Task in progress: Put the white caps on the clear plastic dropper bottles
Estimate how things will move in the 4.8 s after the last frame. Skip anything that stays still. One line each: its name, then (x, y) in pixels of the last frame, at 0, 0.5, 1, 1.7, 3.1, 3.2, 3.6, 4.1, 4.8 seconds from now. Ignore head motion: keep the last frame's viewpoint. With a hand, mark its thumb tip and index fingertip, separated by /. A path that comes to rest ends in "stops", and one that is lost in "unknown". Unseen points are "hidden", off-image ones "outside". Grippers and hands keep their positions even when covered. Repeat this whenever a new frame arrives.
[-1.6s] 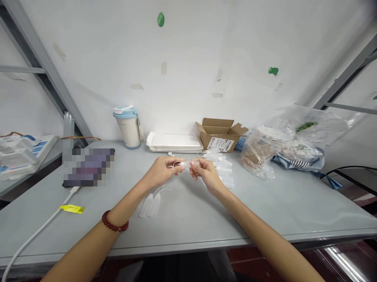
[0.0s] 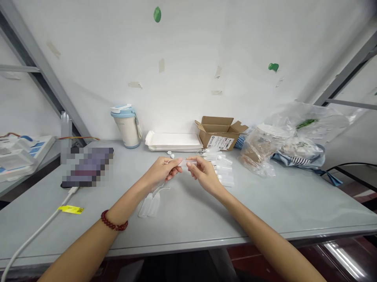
clear dropper bottle with white cap: (186, 163) (187, 166) (214, 145) (205, 157) hidden hidden hidden hidden hidden
clear plastic dropper bottle: (154, 205) (154, 205) (154, 205) (154, 205) (180, 171) (181, 172) (181, 171) (182, 168) (185, 164)
white bottle cap: hidden hidden hidden (159, 163) (176, 164) (176, 165) (176, 166) (176, 162) (180, 162)
left hand: (184, 159)/(181, 174) (184, 166)/(178, 176) (169, 164)/(174, 161) (162, 163)/(165, 162) (177, 163)/(179, 162) (177, 164)/(179, 163) (178, 166)/(178, 166) (178, 162)/(177, 160) (181, 159)/(180, 166)
right hand: (187, 163)/(186, 163) (188, 160)/(194, 170) (215, 147)/(212, 143) (201, 159)/(196, 155) (183, 181)/(177, 180) (185, 181)/(179, 180) (191, 178)/(184, 179) (186, 166)/(189, 168) (188, 162)/(189, 163)

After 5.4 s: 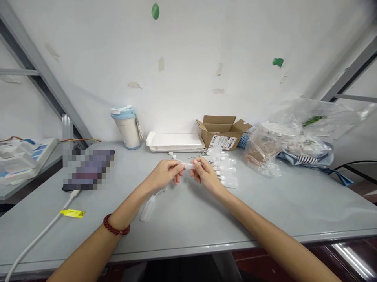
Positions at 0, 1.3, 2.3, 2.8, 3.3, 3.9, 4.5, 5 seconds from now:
clear plastic dropper bottle: (190, 166) (188, 166) (206, 150) (218, 147) (216, 152) hidden hidden hidden
clear plastic dropper bottle: (148, 208) (148, 208) (148, 208) (148, 208) (148, 208) (153, 204) (181, 166) (180, 166)
white bottle cap: (185, 166) (183, 166) (200, 149) (211, 148) hidden hidden hidden hidden
left hand: (188, 165)/(184, 176) (187, 165)/(183, 171) (177, 162)/(180, 160) (172, 162)/(178, 161) (170, 161)/(172, 159) (172, 159)/(172, 156) (174, 154)/(172, 152) (169, 152)/(169, 150)
right hand: (193, 160)/(193, 165) (194, 163)/(189, 166) (210, 148)/(207, 149) (222, 144)/(221, 142) (217, 148)/(217, 145) (151, 234)/(145, 212) (180, 177)/(175, 174) (181, 176)/(175, 174)

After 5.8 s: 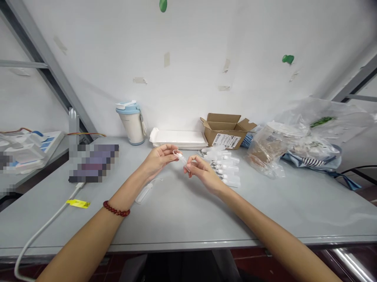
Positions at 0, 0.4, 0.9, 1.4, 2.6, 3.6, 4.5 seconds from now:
white bottle cap: (179, 156) (181, 159) (181, 163) (180, 160) (182, 159) (185, 164) (186, 161)
left hand: (180, 156)/(178, 149) (182, 157)/(177, 149) (183, 159)/(178, 150) (184, 157)/(178, 149) (183, 157)/(181, 149) (187, 164)/(185, 163) (189, 163)/(187, 168)
right hand: (187, 165)/(189, 166) (186, 165)/(189, 165) (183, 171)/(189, 164) (185, 166)/(186, 169) (185, 163)/(188, 165) (193, 154)/(196, 168) (192, 157)/(201, 168)

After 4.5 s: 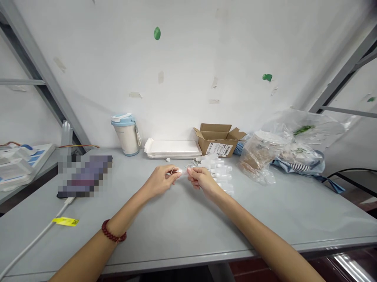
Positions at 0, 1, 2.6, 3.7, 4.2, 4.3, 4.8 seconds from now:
clear plastic dropper bottle: (186, 172) (213, 151) hidden hidden hidden hidden hidden
clear plastic dropper bottle: (138, 207) (138, 207) (138, 207) (170, 175) (171, 175) (172, 174) (180, 173)
white bottle cap: (180, 172) (207, 149) hidden hidden hidden hidden hidden
white bottle cap: (168, 160) (168, 160) (160, 171) (166, 170) (167, 171) (167, 171) (174, 172)
left hand: (182, 173)/(180, 179) (167, 165)/(170, 163) (163, 171)/(165, 170) (169, 169)/(172, 172) (170, 171)/(173, 173) (170, 172)/(170, 176) (176, 171)/(176, 175)
right hand: (186, 167)/(194, 178) (214, 150)/(210, 151) (165, 193)/(158, 189) (173, 182)/(167, 182) (176, 183)/(172, 183) (178, 180)/(175, 181) (182, 170)/(184, 171)

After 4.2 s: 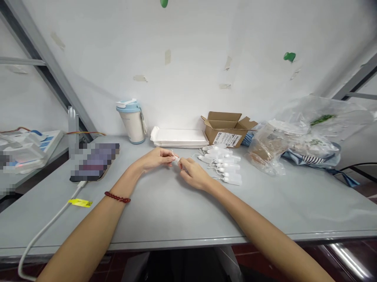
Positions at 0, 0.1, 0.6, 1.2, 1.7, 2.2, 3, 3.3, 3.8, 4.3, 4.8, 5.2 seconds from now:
clear plastic dropper bottle: (178, 163) (180, 162) (188, 161) (189, 160) (189, 157) (190, 158) (189, 158) (188, 158) (188, 157) (188, 155) (188, 160) (189, 160)
white bottle cap: (176, 158) (176, 159) (182, 160) (183, 158) (183, 155) (184, 157) (184, 156) (184, 156) (183, 154) (183, 153) (184, 157) (185, 158)
left hand: (178, 159)/(180, 161) (178, 160)/(178, 164) (185, 159)/(183, 163) (187, 159)/(187, 161) (187, 155)/(184, 162) (186, 156)/(186, 160) (186, 151)/(182, 162) (187, 154)/(186, 159) (186, 150)/(180, 162) (185, 150)/(182, 161) (187, 155)/(187, 160) (186, 156)/(183, 165)
right hand: (183, 171)/(180, 171) (185, 168)/(183, 169) (190, 158)/(192, 159) (191, 157)/(192, 159) (192, 155)/(194, 158) (191, 157)/(196, 159) (183, 157)/(189, 159) (186, 151)/(191, 162) (183, 157)/(188, 162) (184, 155)/(189, 165) (186, 154)/(190, 167) (184, 155)/(192, 168)

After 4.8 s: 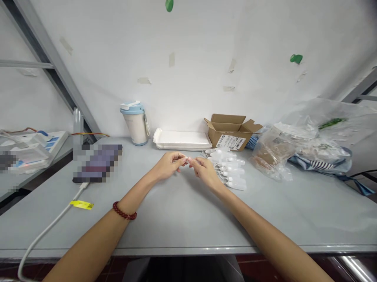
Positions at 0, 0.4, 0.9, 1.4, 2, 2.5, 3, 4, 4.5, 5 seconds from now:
clear plastic dropper bottle: (191, 162) (192, 162) (192, 161) (192, 161) (198, 154) (200, 152) (197, 155) (197, 157) (196, 159) (194, 161)
white bottle cap: (187, 160) (188, 161) (188, 160) (188, 160) (192, 153) (195, 151) (192, 154) (192, 156) (191, 159) (189, 161)
left hand: (191, 157)/(190, 163) (189, 159)/(186, 167) (190, 160)/(189, 167) (190, 156)/(184, 168) (186, 151)/(185, 159) (186, 152)/(186, 159) (185, 151)/(186, 160) (185, 154)/(183, 162) (188, 156)/(184, 165) (187, 159)/(183, 167)
right hand: (189, 156)/(193, 170) (187, 157)/(195, 171) (190, 155)/(193, 168) (193, 157)/(193, 167) (199, 150)/(198, 159) (202, 149)/(200, 157) (199, 150)/(203, 162) (199, 149)/(204, 163) (197, 151)/(202, 164) (195, 155)/(200, 167)

